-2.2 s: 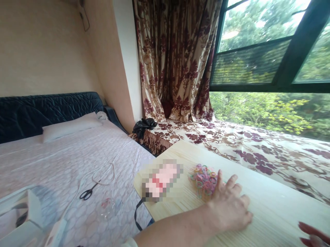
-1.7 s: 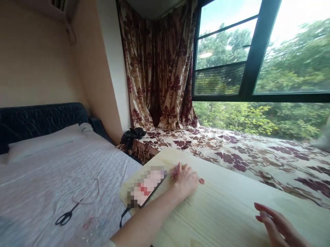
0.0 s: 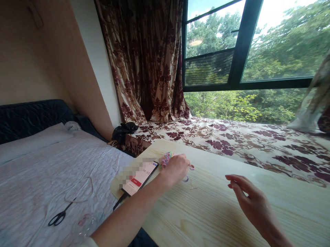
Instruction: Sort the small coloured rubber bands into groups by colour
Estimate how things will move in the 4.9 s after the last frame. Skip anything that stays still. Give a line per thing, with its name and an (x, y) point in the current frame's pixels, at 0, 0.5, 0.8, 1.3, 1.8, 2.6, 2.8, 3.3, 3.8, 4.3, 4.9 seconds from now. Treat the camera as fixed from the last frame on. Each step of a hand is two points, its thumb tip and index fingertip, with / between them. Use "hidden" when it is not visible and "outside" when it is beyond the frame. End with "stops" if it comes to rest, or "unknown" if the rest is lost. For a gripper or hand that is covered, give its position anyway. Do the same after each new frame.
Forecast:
small clump of coloured rubber bands: (186, 176) (197, 187) (200, 189) (199, 188) (197, 187) hidden hidden hidden hidden (197, 187) hidden
thin pale pink rubber band: hidden hidden hidden hidden hidden (212, 190) (212, 191) (216, 190) (257, 195) hidden hidden
left hand: (188, 166)/(189, 169) (200, 176)/(202, 172) (202, 185)/(203, 189) (201, 182)/(207, 185) (199, 180)/(202, 180) (210, 189)/(208, 189) (209, 188)/(208, 189) (212, 188)/(212, 189) (203, 179)/(206, 179) (196, 178)/(201, 178) (203, 185)/(206, 186)
right hand: (232, 182)/(226, 179) (227, 187)/(219, 184) (227, 196)/(212, 184) (228, 194)/(214, 184) (225, 193)/(212, 186) (219, 191)/(214, 189) (219, 192)/(213, 189) (218, 189)/(216, 191) (259, 191)/(256, 194) (262, 189)/(258, 187) (218, 193)/(208, 189)

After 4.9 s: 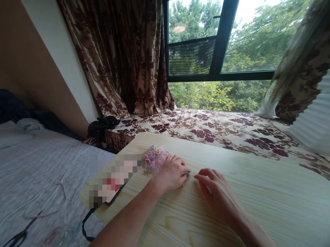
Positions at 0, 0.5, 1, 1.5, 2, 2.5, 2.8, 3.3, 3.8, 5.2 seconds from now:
left hand: (187, 174)/(190, 174) (185, 172)/(187, 174) (187, 172)/(187, 174) (188, 171)/(186, 173) (188, 169)/(187, 170) (189, 168)/(188, 169) (188, 168)/(187, 169) (190, 167)/(188, 171) (193, 171)/(192, 172) (199, 171)/(198, 174)
right hand: (201, 180)/(192, 177) (203, 174)/(193, 172) (204, 176)/(195, 175) (206, 179)/(197, 177) (207, 178)/(198, 177) (207, 177)/(198, 176) (208, 176)/(199, 175) (210, 174)/(200, 172) (204, 175)/(198, 171) (205, 173)/(203, 170)

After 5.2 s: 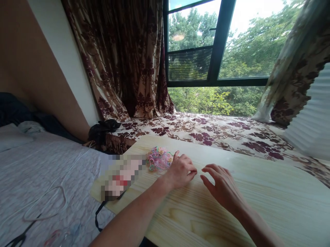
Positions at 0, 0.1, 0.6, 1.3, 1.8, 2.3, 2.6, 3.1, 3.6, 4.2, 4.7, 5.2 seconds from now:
thin pale pink rubber band: (197, 174) (198, 174) (200, 174) (235, 173) (233, 173) stops
thin pale pink rubber band: hidden hidden hidden hidden hidden hidden hidden (187, 170) (195, 170) (195, 171) (196, 174) (200, 171)
left hand: (197, 172)/(196, 175) (198, 173)/(197, 175) (198, 174)/(198, 175) (188, 167)/(190, 165) (182, 161)/(183, 164) (181, 167)/(184, 169) (187, 172)/(185, 173) (186, 169)/(187, 172) (192, 169)/(195, 172) (196, 175)/(196, 170) (197, 178)/(197, 168) (192, 173)/(195, 172)
right hand: (203, 174)/(201, 171) (203, 175)/(201, 173) (204, 173)/(203, 180) (238, 173)/(234, 173) (235, 174)/(228, 171) (202, 179)/(199, 183) (202, 180)/(199, 184) (203, 179)/(198, 183) (200, 175)/(194, 171) (200, 174)/(192, 168) (199, 176)/(195, 178) (202, 172)/(200, 176)

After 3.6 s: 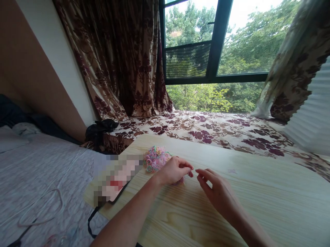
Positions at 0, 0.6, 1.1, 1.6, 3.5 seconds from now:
thin pale pink rubber band: (194, 170) (194, 171) (196, 175) (200, 171) (233, 172)
left hand: (192, 169)/(194, 172) (196, 175)/(196, 170) (197, 179)/(197, 168) (191, 173)/(194, 172) (177, 168)/(180, 170)
right hand: (200, 175)/(193, 171) (199, 175)/(191, 168) (199, 176)/(195, 178) (202, 172)/(200, 176) (205, 176)/(201, 179)

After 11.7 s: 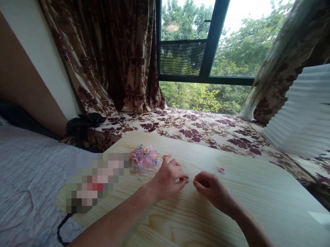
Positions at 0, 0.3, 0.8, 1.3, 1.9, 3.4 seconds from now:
thin pink rubber band: (191, 180) (204, 173) hidden hidden hidden hidden
thin pink rubber band: hidden hidden (173, 164) (188, 174) (199, 174) (216, 171)
left hand: (189, 180)/(189, 181) (179, 169)/(179, 174) (173, 162)/(173, 166) (187, 172)/(188, 175) (165, 156)/(167, 159) (178, 164)/(181, 167)
right hand: (195, 182)/(197, 189) (205, 174)/(204, 179) (201, 174)/(199, 178) (189, 175)/(186, 177) (205, 172)/(199, 169) (192, 172)/(187, 171)

